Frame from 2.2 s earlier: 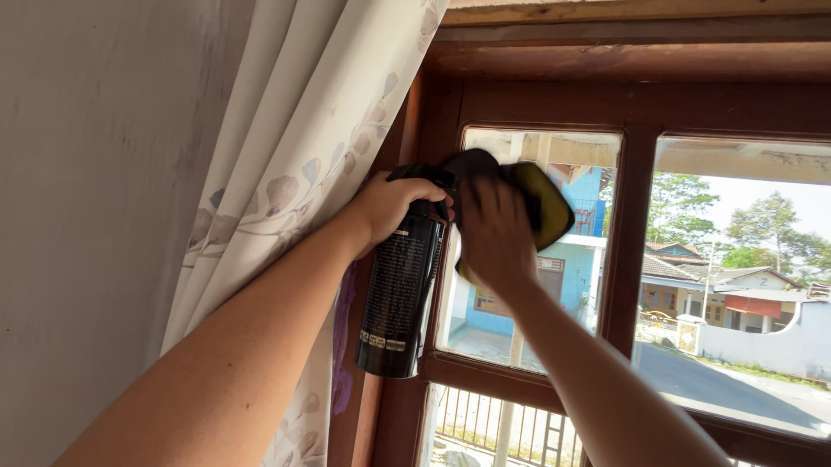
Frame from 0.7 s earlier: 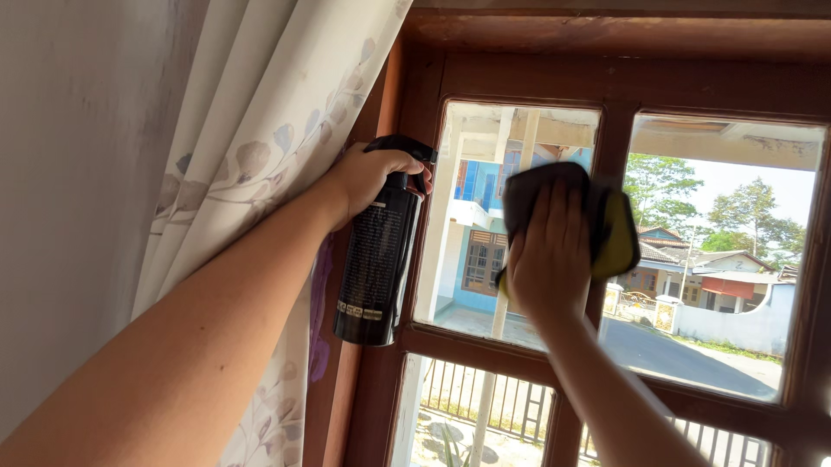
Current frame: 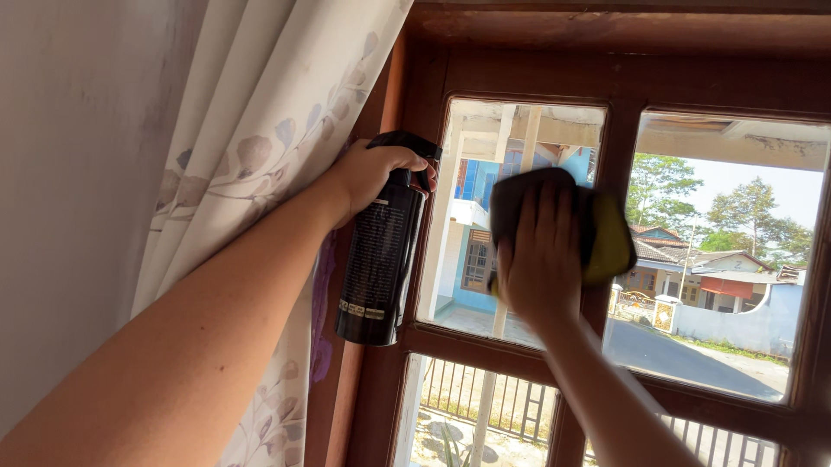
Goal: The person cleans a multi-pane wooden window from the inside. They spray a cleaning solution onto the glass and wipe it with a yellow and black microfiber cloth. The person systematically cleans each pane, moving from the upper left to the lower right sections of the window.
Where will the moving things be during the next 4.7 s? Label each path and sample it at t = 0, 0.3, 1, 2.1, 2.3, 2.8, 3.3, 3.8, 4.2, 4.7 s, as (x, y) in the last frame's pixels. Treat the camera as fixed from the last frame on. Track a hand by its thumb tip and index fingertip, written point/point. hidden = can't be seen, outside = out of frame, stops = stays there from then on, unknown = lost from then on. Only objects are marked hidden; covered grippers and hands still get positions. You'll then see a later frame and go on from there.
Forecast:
yellow and black microfiber cloth: (561, 233) (544, 251) (530, 212) (512, 319) (556, 328) (599, 130) (566, 268) (519, 130) (580, 143) (496, 136)
right hand: (502, 244)/(533, 195) (488, 266)/(514, 217) (482, 227)/(500, 178) (494, 338)/(488, 333) (548, 353)/(531, 336) (567, 142)/(566, 128) (535, 276)/(535, 252) (486, 157)/(486, 110) (536, 157)/(549, 136) (448, 168)/(468, 114)

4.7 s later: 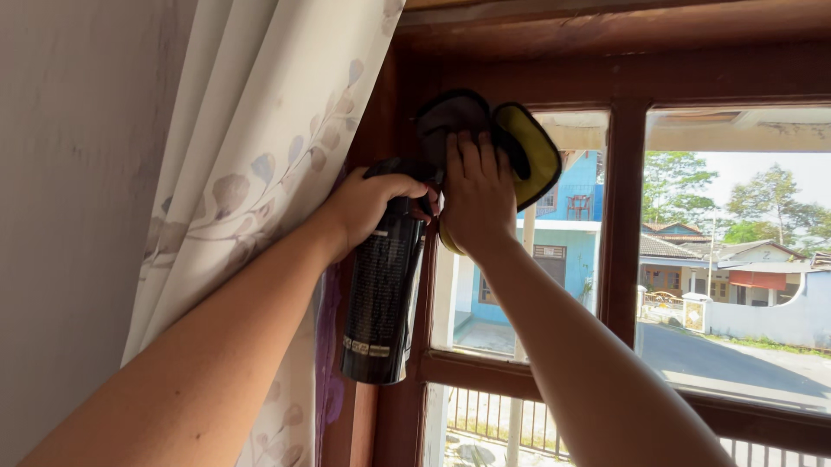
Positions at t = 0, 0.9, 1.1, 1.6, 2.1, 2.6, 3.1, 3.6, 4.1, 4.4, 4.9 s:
yellow and black microfiber cloth: (486, 158) (514, 154) (576, 148) (567, 295) (565, 212) (537, 306) (518, 211) (553, 198) (497, 167) (488, 309) (488, 215)
right hand: (441, 193)/(456, 140) (469, 180)/(481, 128) (513, 164)/(547, 116) (498, 297)/(543, 253) (492, 229)/(528, 177) (492, 338)/(495, 294) (476, 237)/(473, 183) (514, 222)/(521, 163) (460, 197)/(448, 141) (470, 338)/(436, 287) (460, 248)/(439, 190)

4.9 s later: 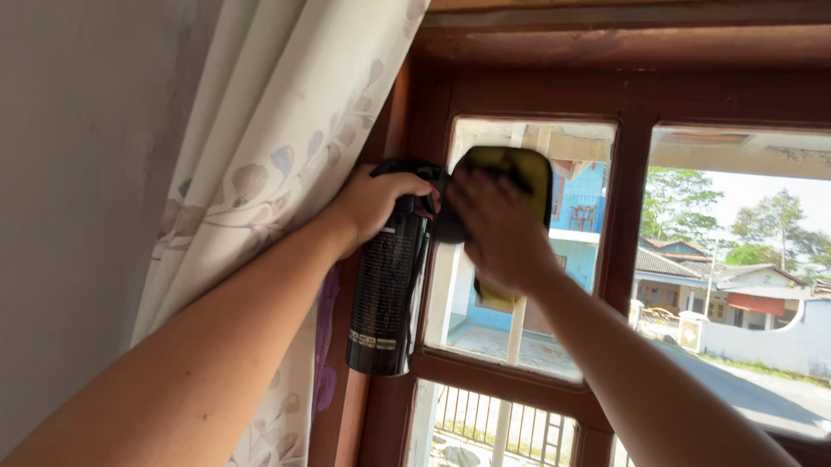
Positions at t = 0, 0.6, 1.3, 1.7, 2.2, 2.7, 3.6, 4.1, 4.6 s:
yellow and black microfiber cloth: (496, 214) (492, 177) (592, 173) (576, 320) (560, 171) (531, 293) (517, 217) (493, 228) (507, 334)
right hand: (466, 245)/(450, 187) (460, 205)/(459, 148) (545, 188)/(584, 137) (528, 334)/(561, 280) (520, 196)/(543, 137) (507, 318)/(501, 255) (506, 245)/(481, 201) (486, 250)/(455, 221) (505, 366)/(477, 342)

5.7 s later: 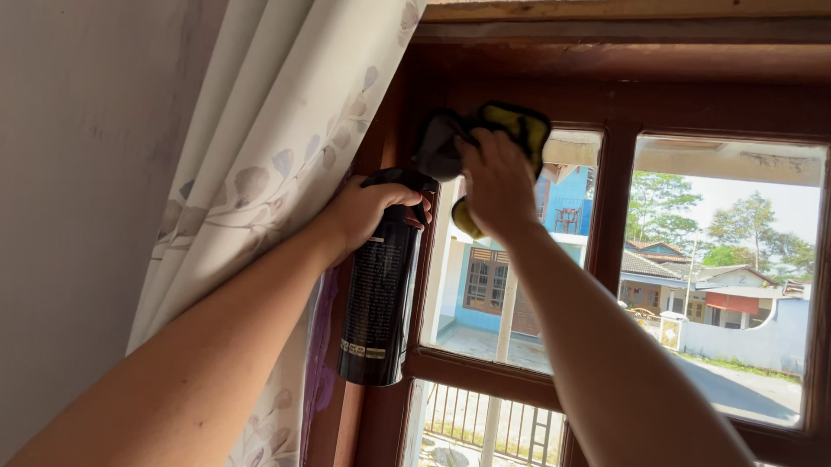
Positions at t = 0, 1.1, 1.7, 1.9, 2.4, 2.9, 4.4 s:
black spray bottle: (384, 278) (455, 302) (557, 317) (554, 314) (474, 303) (469, 311) (467, 288)
yellow and black microfiber cloth: (483, 156) (571, 375) (766, 389) (717, 369) (582, 233) (623, 283) (663, 254)
left hand: (413, 193)/(426, 208) (491, 226)/(497, 234) (591, 243)/(587, 257) (580, 245)/(574, 266) (515, 223)/(520, 236) (504, 228)/(513, 237) (492, 216)/(499, 218)
right hand: (473, 171)/(468, 142) (564, 379)/(567, 355) (775, 387)/(804, 381) (716, 365)/(726, 356) (579, 237)/(589, 192) (611, 290)/(621, 245) (623, 255)/(643, 215)

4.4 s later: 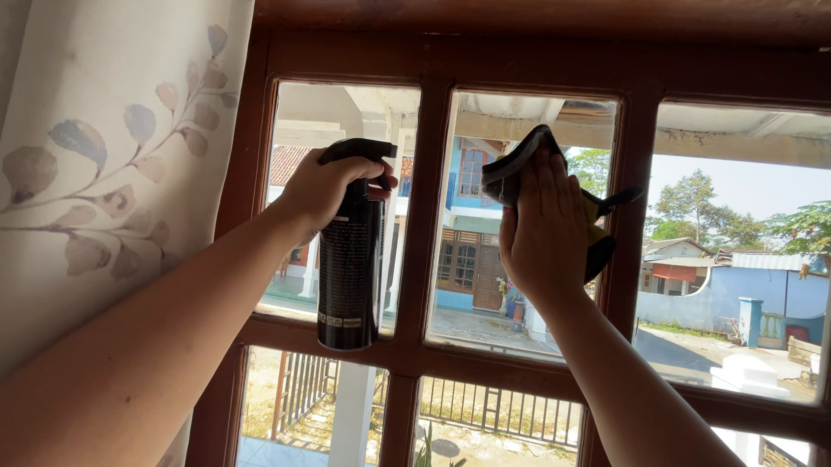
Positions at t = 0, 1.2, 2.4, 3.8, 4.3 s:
black spray bottle: (352, 245) (355, 259) (362, 262) (372, 263) (374, 261)
yellow and black microfiber cloth: (547, 201) (496, 259) (498, 240) (509, 136) (503, 234)
left hand: (373, 167)/(385, 170) (380, 188)/(380, 188) (386, 193)/(383, 192) (397, 194)/(390, 191) (403, 192)/(400, 191)
right hand: (510, 204)/(527, 162) (452, 275)/(454, 238) (462, 245)/(471, 215) (481, 151)/(479, 118) (469, 249)/(473, 212)

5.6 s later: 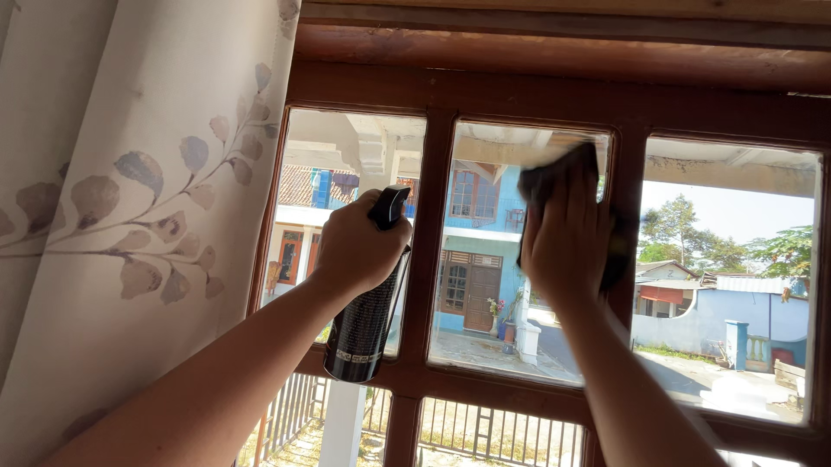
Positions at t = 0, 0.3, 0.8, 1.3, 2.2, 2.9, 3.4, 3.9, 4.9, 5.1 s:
black spray bottle: (369, 285) (368, 285) (371, 285) (373, 285) (379, 288) stops
yellow and black microfiber cloth: (574, 215) (553, 247) (524, 178) (526, 208) (507, 203) (522, 269) (541, 262) (604, 216) (603, 236) (597, 184)
left hand: (404, 223)/(397, 219) (399, 221)/(393, 217) (400, 219)/(394, 214) (398, 220)/(393, 221) (406, 223)/(396, 229) (413, 222)/(403, 223) (415, 224)/(406, 227) stops
right hand: (533, 210)/(562, 178) (515, 246)/(538, 208) (489, 188)/(504, 147) (489, 209)/(499, 172) (482, 217)/(492, 179) (489, 282)/(495, 239) (506, 267)/(521, 234) (564, 214)/(602, 176) (569, 228)/(595, 195) (566, 175)/(602, 146)

